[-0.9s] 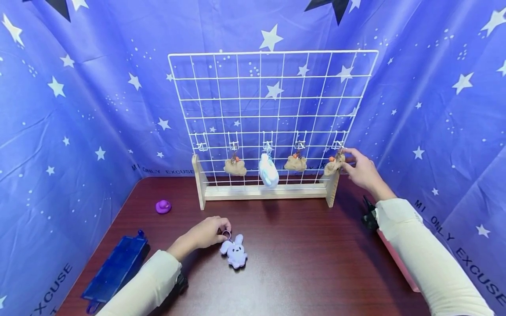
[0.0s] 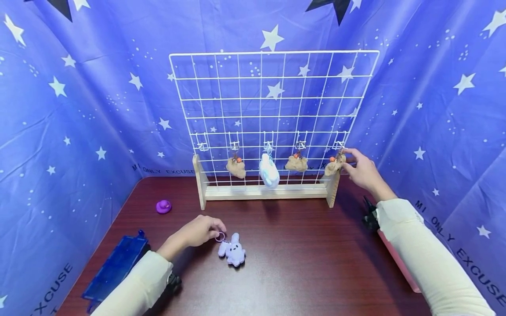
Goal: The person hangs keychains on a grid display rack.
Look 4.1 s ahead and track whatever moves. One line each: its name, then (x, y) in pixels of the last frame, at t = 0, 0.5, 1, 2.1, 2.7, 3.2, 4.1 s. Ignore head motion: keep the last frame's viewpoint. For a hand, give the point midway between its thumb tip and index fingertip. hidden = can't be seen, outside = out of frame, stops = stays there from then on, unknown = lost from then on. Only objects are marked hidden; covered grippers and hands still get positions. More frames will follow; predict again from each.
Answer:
purple plush bunny keychain: (234, 251) (233, 248) (225, 235) (210, 203) (206, 182) (208, 173) (206, 166)
left hand: (224, 235) (225, 228) (222, 215) (208, 182) (201, 158) (202, 148) (197, 149)

